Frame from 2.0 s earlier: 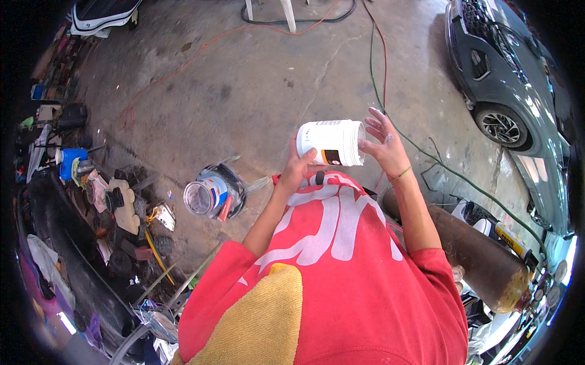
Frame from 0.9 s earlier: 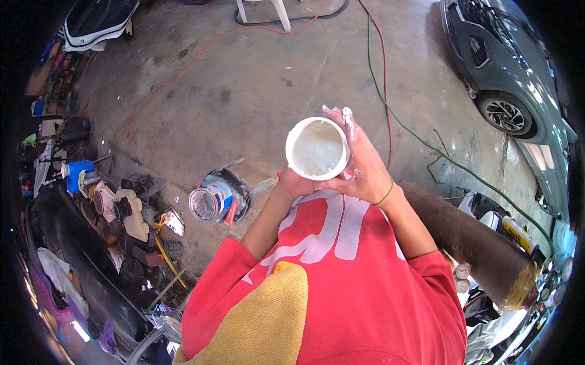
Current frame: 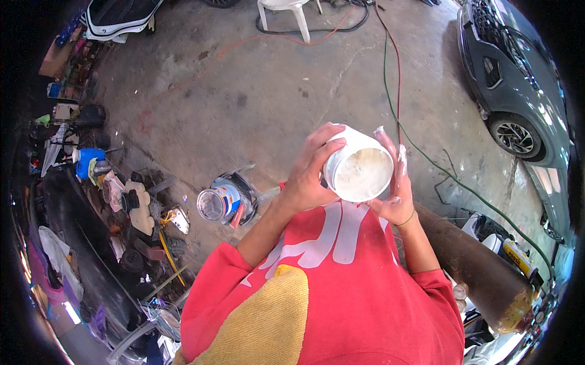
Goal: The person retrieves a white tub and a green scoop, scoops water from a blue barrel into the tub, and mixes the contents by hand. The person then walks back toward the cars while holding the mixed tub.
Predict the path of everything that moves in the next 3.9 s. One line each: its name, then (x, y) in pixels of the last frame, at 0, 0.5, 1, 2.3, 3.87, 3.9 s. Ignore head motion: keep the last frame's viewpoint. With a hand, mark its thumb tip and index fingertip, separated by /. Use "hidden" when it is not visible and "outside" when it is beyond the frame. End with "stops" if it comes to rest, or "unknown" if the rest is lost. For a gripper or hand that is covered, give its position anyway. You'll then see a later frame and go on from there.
white plastic tub: (356, 165) (329, 146) (335, 156) (336, 144) (320, 140) (321, 140)
left hand: (351, 184)/(344, 141) (334, 169)/(335, 141) (339, 174)/(329, 151) (338, 161)/(325, 134) (338, 158)/(301, 127) (338, 158)/(302, 127)
right hand: (354, 198)/(401, 143) (362, 195)/(363, 164) (353, 198)/(355, 158) (326, 188)/(329, 157) (345, 155)/(348, 130) (344, 159)/(352, 128)

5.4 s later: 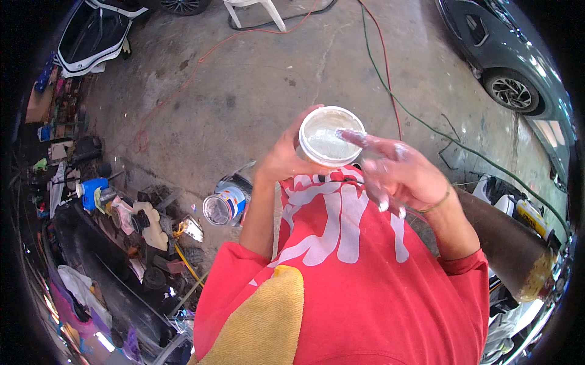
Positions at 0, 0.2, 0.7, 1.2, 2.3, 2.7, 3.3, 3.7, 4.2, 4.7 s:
white plastic tub: (331, 137) (338, 131) (341, 144) (337, 157) (330, 185) (330, 187) (343, 168) (344, 142) (329, 139) (330, 135)
left hand: (330, 173)/(322, 108) (341, 166)/(323, 106) (337, 166)/(328, 121) (325, 175)/(336, 133) (315, 205)/(350, 161) (320, 208)/(355, 166) (330, 192)/(349, 144) (349, 169)/(331, 122) (333, 157)/(305, 140) (337, 151)/(322, 141)
right hand: (368, 160)/(344, 148) (362, 135)/(340, 125) (349, 157)/(339, 132) (334, 193)/(320, 158) (376, 189)/(354, 170) (380, 195)/(360, 182) (354, 189)/(341, 179) (370, 170)/(356, 155) (335, 190)/(342, 149) (325, 198)/(320, 175)

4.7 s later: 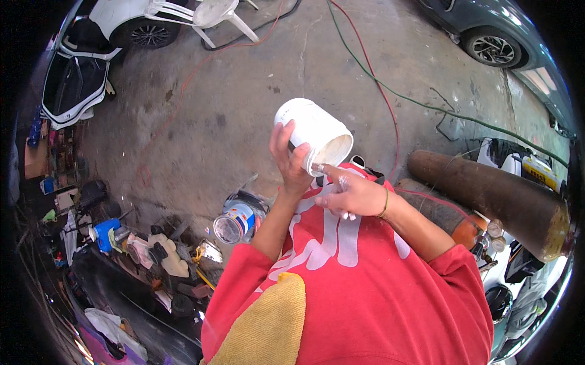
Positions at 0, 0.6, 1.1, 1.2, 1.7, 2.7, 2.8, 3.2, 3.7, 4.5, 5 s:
white plastic tub: (314, 136) (303, 119) (318, 131) (321, 129) (297, 119) (277, 109) (275, 106) (303, 70) (364, 15) outside outside
left hand: (324, 150)/(305, 144) (317, 132)/(278, 114) (326, 144)/(301, 118) (327, 146)/(306, 119) (316, 138)/(272, 115) (291, 129)/(258, 106) (287, 127)/(257, 103) (313, 93)/(283, 62) (371, 37)/outside outside outside
right hand: (320, 199)/(312, 177) (331, 145)/(322, 124) (323, 177)/(325, 138) (319, 179)/(324, 138) (330, 172)/(324, 131) (317, 119)/(304, 97) (301, 136)/(300, 111) (304, 120)/(300, 81) (379, 45)/(399, 1) outside outside

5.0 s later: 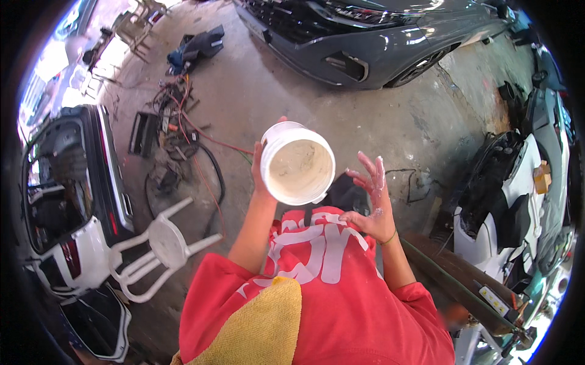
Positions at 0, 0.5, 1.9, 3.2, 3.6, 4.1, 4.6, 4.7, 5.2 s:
white plastic tub: (297, 164) (414, 107) (514, 123) (525, 100) (533, 83) (531, 74) (534, 66) (535, 65) (540, 72)
left hand: (258, 140)/(287, 120) (399, 96)/(393, 86) (486, 82)/(485, 79) (519, 81)/(518, 82) (497, 51)/(493, 49) (517, 54)/(515, 53) (518, 50)/(516, 49) (517, 49)/(515, 48) (533, 61)/(532, 61)
right hand: (339, 224)/(379, 154) (419, 127)/(443, 100) (511, 120)/(519, 130) (523, 97)/(528, 106) (532, 82)/(536, 87) (530, 73)/(534, 79) (533, 65)/(537, 70) (534, 65)/(537, 69) (539, 71)/(542, 76)

